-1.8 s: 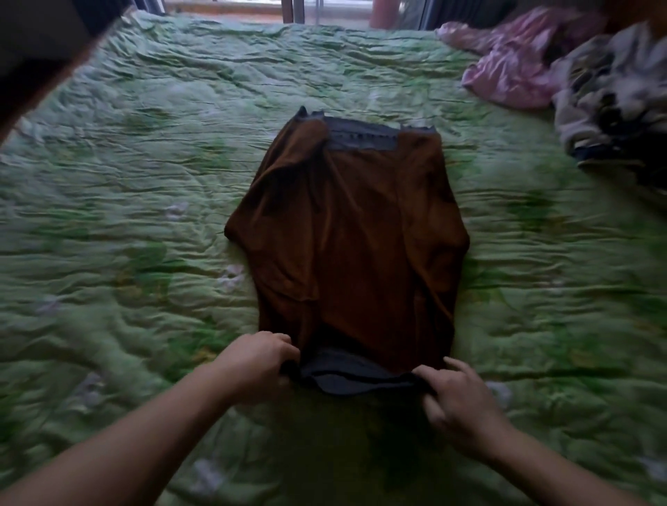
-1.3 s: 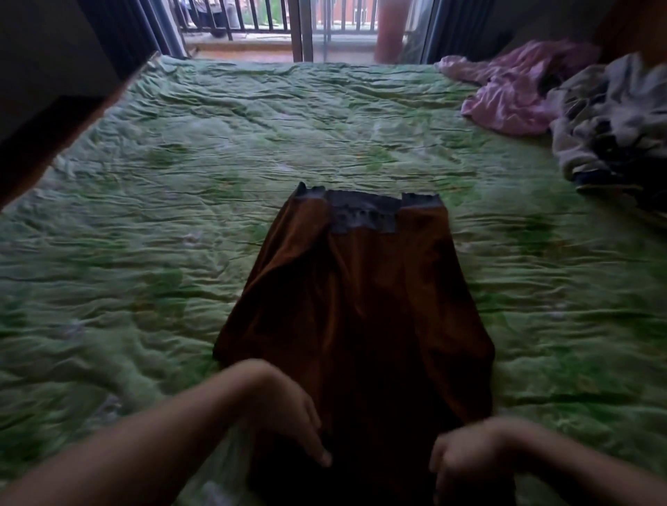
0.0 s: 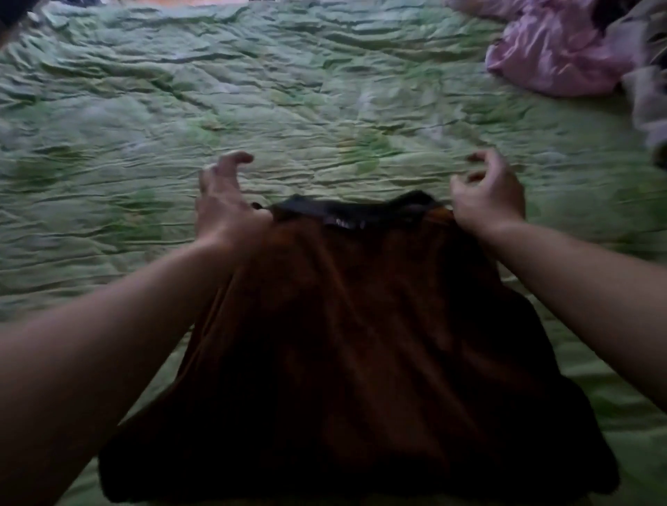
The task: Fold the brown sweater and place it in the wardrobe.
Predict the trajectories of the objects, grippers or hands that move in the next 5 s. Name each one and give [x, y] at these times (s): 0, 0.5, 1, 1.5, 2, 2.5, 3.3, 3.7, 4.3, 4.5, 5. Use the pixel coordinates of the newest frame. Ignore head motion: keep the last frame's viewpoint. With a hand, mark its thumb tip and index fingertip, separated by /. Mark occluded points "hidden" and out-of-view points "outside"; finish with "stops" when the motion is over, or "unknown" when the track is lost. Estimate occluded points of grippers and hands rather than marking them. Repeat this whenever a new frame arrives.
brown sweater: [360, 349] [363, 360] [373, 349] [358, 352] [363, 402] [433, 447] [478, 398] [454, 375] [407, 449] [410, 426] [410, 444]
left hand: [268, 209]/[259, 166] [301, 256]/[270, 221] [328, 272]/[300, 232] [241, 373]/[202, 329] [217, 497]/[211, 456] [240, 441]/[283, 426] [406, 435]/[387, 424] [466, 454]/[402, 398] [350, 465]/[338, 429] [344, 459]/[332, 432] [343, 459]/[334, 435]
right hand: [453, 178]/[461, 166] [411, 242]/[423, 232] [412, 246]/[424, 216] [423, 392]/[418, 340] outside/[255, 451] [464, 456]/[447, 410] [491, 456]/[479, 464] [489, 382]/[517, 332] [397, 389]/[403, 326] [411, 304]/[424, 272] [377, 402]/[367, 335]

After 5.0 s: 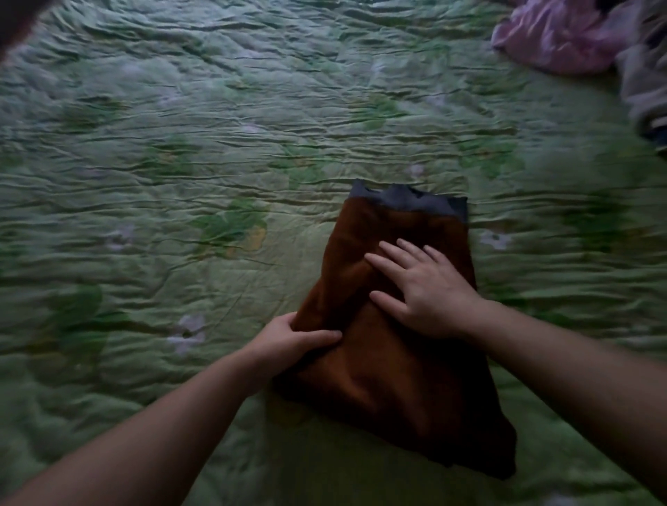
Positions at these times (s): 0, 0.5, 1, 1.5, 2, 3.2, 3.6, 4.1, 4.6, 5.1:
brown sweater: [396, 329] [385, 334] [385, 387] [463, 397] [390, 319] [388, 339] [393, 350] hidden hidden hidden
left hand: [340, 337]/[334, 325] [342, 365]/[331, 366] [323, 372]/[330, 398] [371, 433]/[359, 383] [338, 280]/[317, 306] [340, 299]/[312, 340] [368, 330]/[339, 341] unknown
right hand: [370, 293]/[366, 248] [405, 484]/[394, 382] [440, 483]/[408, 415] [546, 432]/[463, 371] [388, 340]/[383, 284] [431, 312]/[430, 341] [439, 323]/[430, 349] unknown

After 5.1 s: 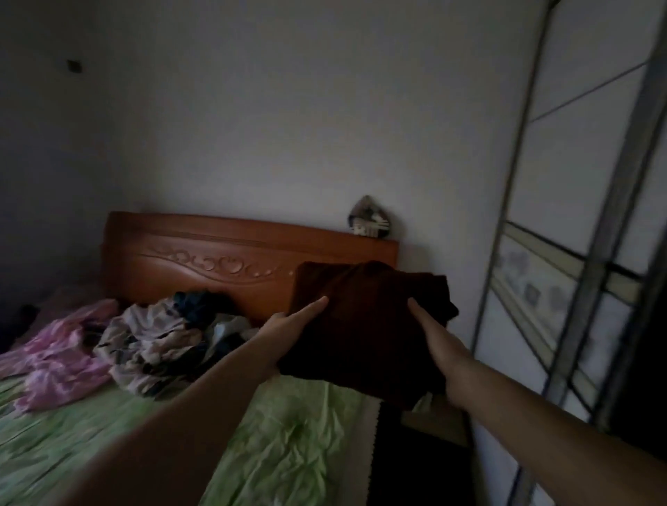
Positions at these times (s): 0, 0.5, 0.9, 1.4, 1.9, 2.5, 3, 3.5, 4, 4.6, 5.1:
brown sweater: [367, 329] [547, 289] [615, 263] outside outside outside outside outside outside outside outside
left hand: [330, 299]/[321, 322] [489, 247]/[465, 277] [567, 221]/[543, 247] [648, 205]/[639, 221] outside outside outside outside outside outside outside
right hand: [405, 292]/[406, 312] [626, 247]/[614, 272] outside outside outside outside outside unknown

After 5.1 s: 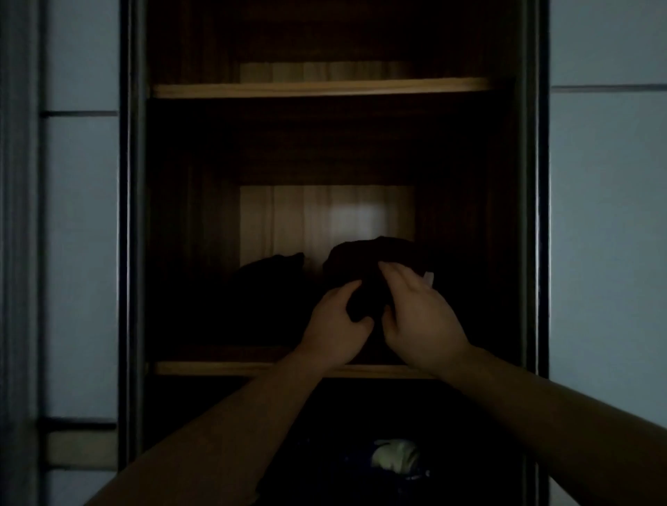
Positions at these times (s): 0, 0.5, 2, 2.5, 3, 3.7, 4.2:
white sliding wardrobe door: [607, 250] [607, 250] [595, 283] [478, 288] [371, 295] [330, 305] [379, 317]
left hand: [370, 314]/[360, 275] [402, 349]/[391, 314] [501, 403]/[491, 396] [377, 403]/[368, 403] [240, 421]/[228, 393] [200, 464]/[179, 402] outside/[189, 452]
right hand: [382, 306]/[378, 259] [423, 344]/[398, 294] [515, 378]/[498, 303] [396, 393]/[377, 311] [275, 410]/[256, 333] [210, 435]/[182, 372] outside/[260, 456]

